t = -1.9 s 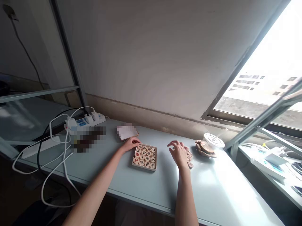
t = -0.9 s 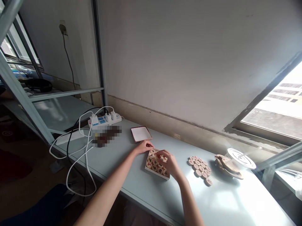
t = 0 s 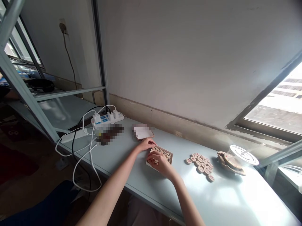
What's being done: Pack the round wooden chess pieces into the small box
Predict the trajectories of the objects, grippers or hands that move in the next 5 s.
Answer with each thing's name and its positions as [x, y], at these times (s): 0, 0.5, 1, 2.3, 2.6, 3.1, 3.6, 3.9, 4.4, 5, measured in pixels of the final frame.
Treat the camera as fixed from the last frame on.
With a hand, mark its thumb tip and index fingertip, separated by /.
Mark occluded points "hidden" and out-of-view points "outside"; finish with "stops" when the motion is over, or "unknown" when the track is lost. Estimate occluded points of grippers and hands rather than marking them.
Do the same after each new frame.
round wooden chess piece with red character: [152, 160] [187, 165] hidden hidden hidden hidden hidden hidden hidden hidden
round wooden chess piece with black character: [168, 155] [168, 155] [168, 155] hidden [183, 155] [186, 154] [190, 153] [192, 152] stops
right hand: [150, 160]/[145, 160] [182, 162]/[180, 163] [177, 156]/[175, 153] [177, 152]/[176, 150] [177, 151]/[176, 151] [175, 152]/[175, 150] [188, 153]/[185, 152] [174, 153]/[172, 149] [167, 156]/[167, 155] [169, 156]/[168, 156]

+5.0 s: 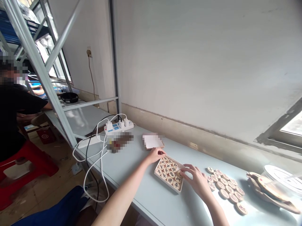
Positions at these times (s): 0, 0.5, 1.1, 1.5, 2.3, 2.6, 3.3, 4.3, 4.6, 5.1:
round wooden chess piece with black character: [181, 173] [195, 172] hidden hidden hidden hidden hidden hidden hidden hidden
round wooden chess piece with black character: hidden [173, 165] [173, 165] [173, 165] [173, 165] [173, 165] [173, 165] [176, 162] [193, 163] hidden
right hand: [181, 172]/[180, 172] [192, 167]/[192, 168] [188, 171]/[186, 168] [177, 177]/[177, 176] [198, 170]/[197, 167] [174, 180]/[174, 180] [206, 179]/[210, 177] [176, 164]/[175, 161] [192, 162]/[191, 159] [179, 170]/[175, 162]

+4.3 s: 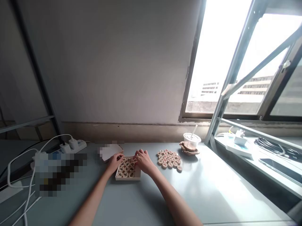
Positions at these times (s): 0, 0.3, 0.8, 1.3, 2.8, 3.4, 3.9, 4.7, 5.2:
small square box: [128, 169] [128, 170] [128, 170] [128, 169] [129, 170] [129, 169] [129, 170] [127, 179] [129, 177]
round wooden chess piece with black character: [135, 160] [148, 154] hidden hidden hidden hidden hidden hidden hidden
round wooden chess piece with black character: hidden [132, 169] [132, 169] [132, 169] [136, 163] hidden hidden hidden hidden
round wooden chess piece with black character: hidden [131, 175] [131, 175] [131, 175] [131, 175] [131, 173] [148, 163] [154, 163] hidden
round wooden chess piece with black character: hidden hidden hidden hidden hidden hidden [127, 161] [133, 167] [154, 154]
left hand: [123, 156]/[124, 157] [124, 157]/[124, 157] [124, 156]/[124, 157] [123, 157]/[124, 157] [122, 157]/[125, 157] [123, 157]/[124, 157] [123, 157]/[124, 157] [126, 161]/[128, 162] [127, 161]/[128, 162]
right hand: [135, 162]/[133, 160] [146, 153]/[146, 152] [137, 166]/[132, 161] [135, 165]/[136, 161] [135, 165]/[134, 163] [135, 173]/[132, 170] [146, 164]/[147, 162] [131, 171]/[131, 165] [153, 153]/[152, 150]

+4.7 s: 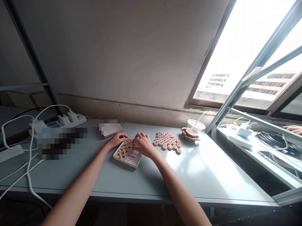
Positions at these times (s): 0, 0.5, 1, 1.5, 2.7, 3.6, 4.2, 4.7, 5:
round wooden chess piece with black character: [134, 144] [156, 135] hidden hidden hidden hidden hidden hidden hidden
round wooden chess piece with black character: hidden [129, 147] [129, 148] [155, 136] hidden hidden hidden hidden hidden
round wooden chess piece with black character: hidden [123, 157] [123, 157] [123, 157] [123, 157] [145, 142] hidden hidden hidden
right hand: [132, 148]/[133, 143] [155, 134]/[155, 131] [129, 152]/[128, 145] [154, 137]/[155, 135] [146, 142]/[143, 137] [145, 143]/[145, 141] [150, 145]/[147, 142] stops

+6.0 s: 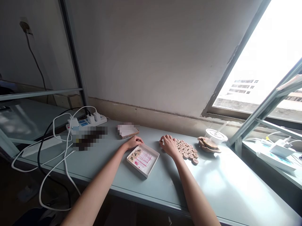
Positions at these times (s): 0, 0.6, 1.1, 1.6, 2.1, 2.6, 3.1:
round wooden chess piece with black character: [139, 151] [139, 150] [158, 142] hidden hidden hidden hidden
round wooden chess piece with black character: [135, 154] [135, 154] [135, 154] [137, 154] [162, 146] hidden hidden
round wooden chess piece with black character: [131, 158] [131, 158] [131, 158] [131, 158] [131, 158] [131, 158] [159, 144]
right hand: [162, 142]/[162, 141] [139, 156]/[136, 151] [157, 143]/[155, 140] [139, 158]/[135, 152] [161, 146]/[159, 145] [138, 162]/[133, 155] [157, 146]/[155, 145]

